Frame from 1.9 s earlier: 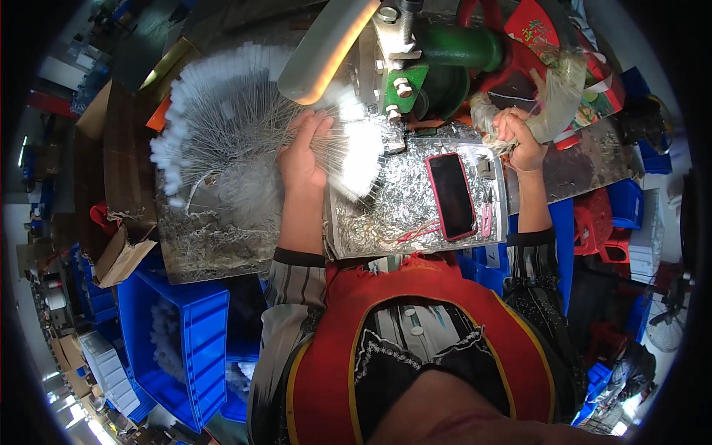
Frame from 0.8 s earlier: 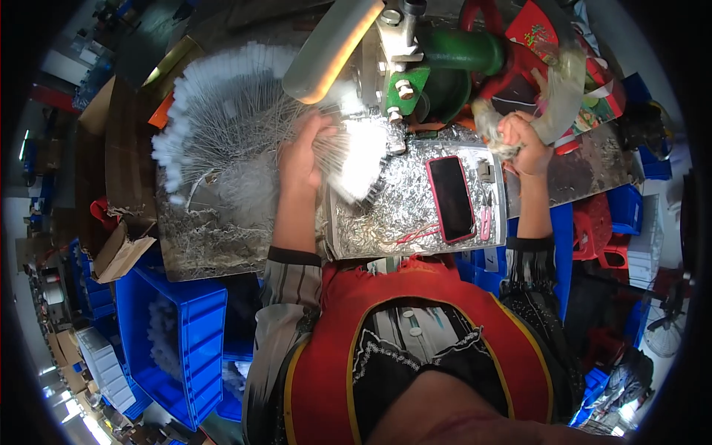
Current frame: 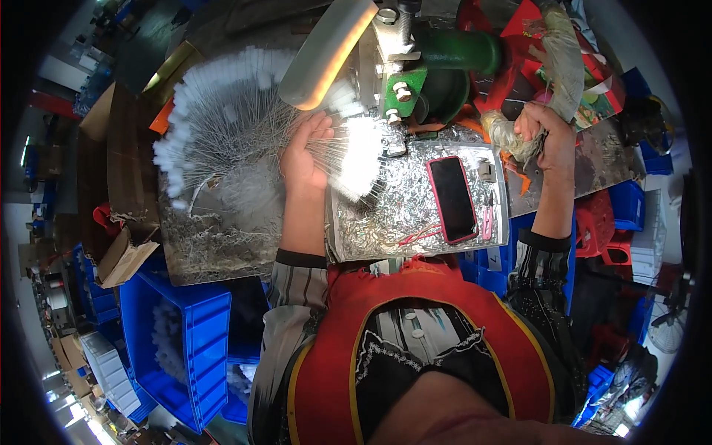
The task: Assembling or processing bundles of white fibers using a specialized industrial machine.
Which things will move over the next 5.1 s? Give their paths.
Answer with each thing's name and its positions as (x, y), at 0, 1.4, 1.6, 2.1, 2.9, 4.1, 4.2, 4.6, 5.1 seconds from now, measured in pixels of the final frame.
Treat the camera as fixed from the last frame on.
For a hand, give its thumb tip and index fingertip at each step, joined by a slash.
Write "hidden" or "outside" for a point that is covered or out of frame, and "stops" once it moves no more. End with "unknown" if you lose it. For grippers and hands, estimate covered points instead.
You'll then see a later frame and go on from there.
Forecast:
left hand: (306, 122)/(309, 113) (308, 120)/(309, 114) (325, 135)/(328, 128) (310, 133)/(306, 122) (309, 130)/(306, 119) (317, 129)/(315, 120) stops
right hand: (531, 103)/(538, 128) (511, 120)/(509, 137) (510, 119)/(507, 135) (529, 107)/(528, 118) (530, 109)/(531, 124) (513, 118)/(514, 136) (518, 117)/(517, 131) (528, 112)/(524, 117) (515, 118)/(515, 135)

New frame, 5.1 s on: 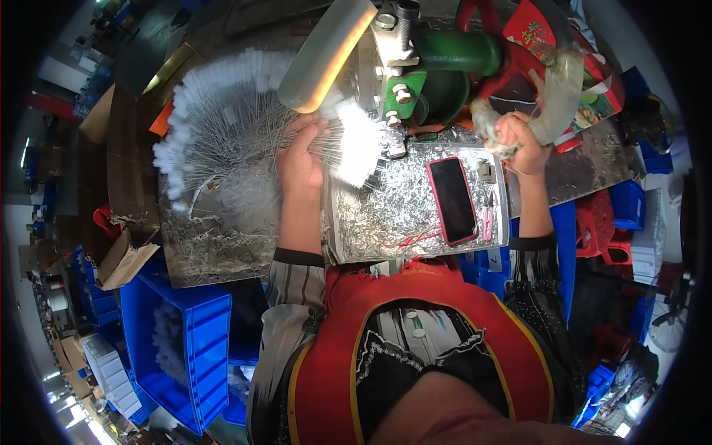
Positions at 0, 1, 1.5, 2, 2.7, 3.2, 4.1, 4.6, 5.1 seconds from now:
right hand: (514, 118)/(515, 135) (526, 108)/(531, 132) (528, 108)/(529, 125) (517, 117)/(516, 130) (529, 107)/(532, 130) (529, 106)/(532, 124) (525, 106)/(529, 127) (529, 107)/(531, 123) (530, 103)/(536, 127)

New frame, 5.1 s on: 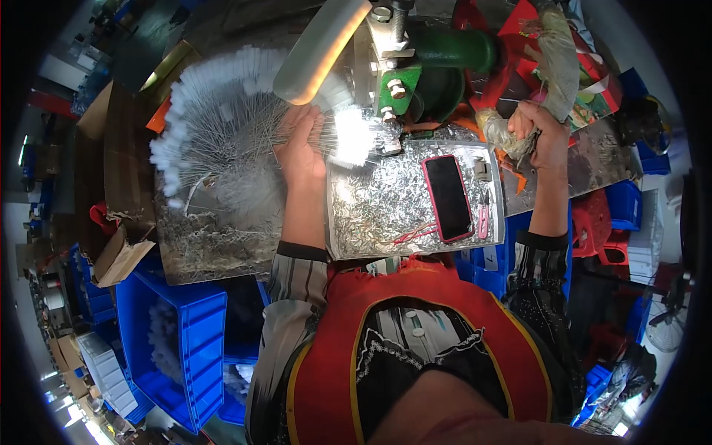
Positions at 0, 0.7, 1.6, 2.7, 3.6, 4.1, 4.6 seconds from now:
right hand: (527, 102)/(532, 125) (511, 116)/(509, 129) (528, 105)/(528, 119) (527, 105)/(531, 124) (512, 113)/(516, 135) (521, 111)/(521, 127) (524, 107)/(524, 120)

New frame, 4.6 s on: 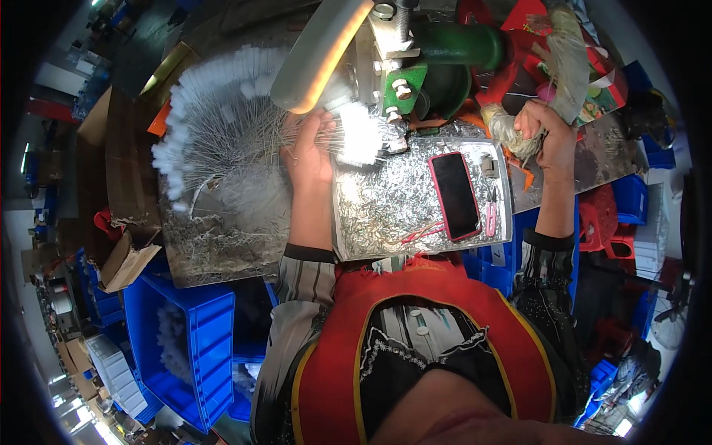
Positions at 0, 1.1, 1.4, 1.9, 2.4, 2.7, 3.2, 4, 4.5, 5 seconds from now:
left hand: (317, 117)/(304, 106) (315, 118)/(296, 104) (316, 115)/(297, 102) (318, 112)/(296, 102) (317, 109)/(296, 102) (331, 124)/(329, 117) (320, 124)/(315, 117) (325, 122)/(319, 114) (319, 120)/(314, 113) (320, 116)/(314, 110)
right hand: (532, 104)/(532, 118) (534, 102)/(537, 120) (529, 109)/(530, 129) (533, 103)/(532, 115) (517, 113)/(516, 128) (528, 105)/(526, 114) (529, 106)/(526, 111) (535, 98)/(544, 124) (531, 104)/(532, 120) (529, 108)/(528, 122)

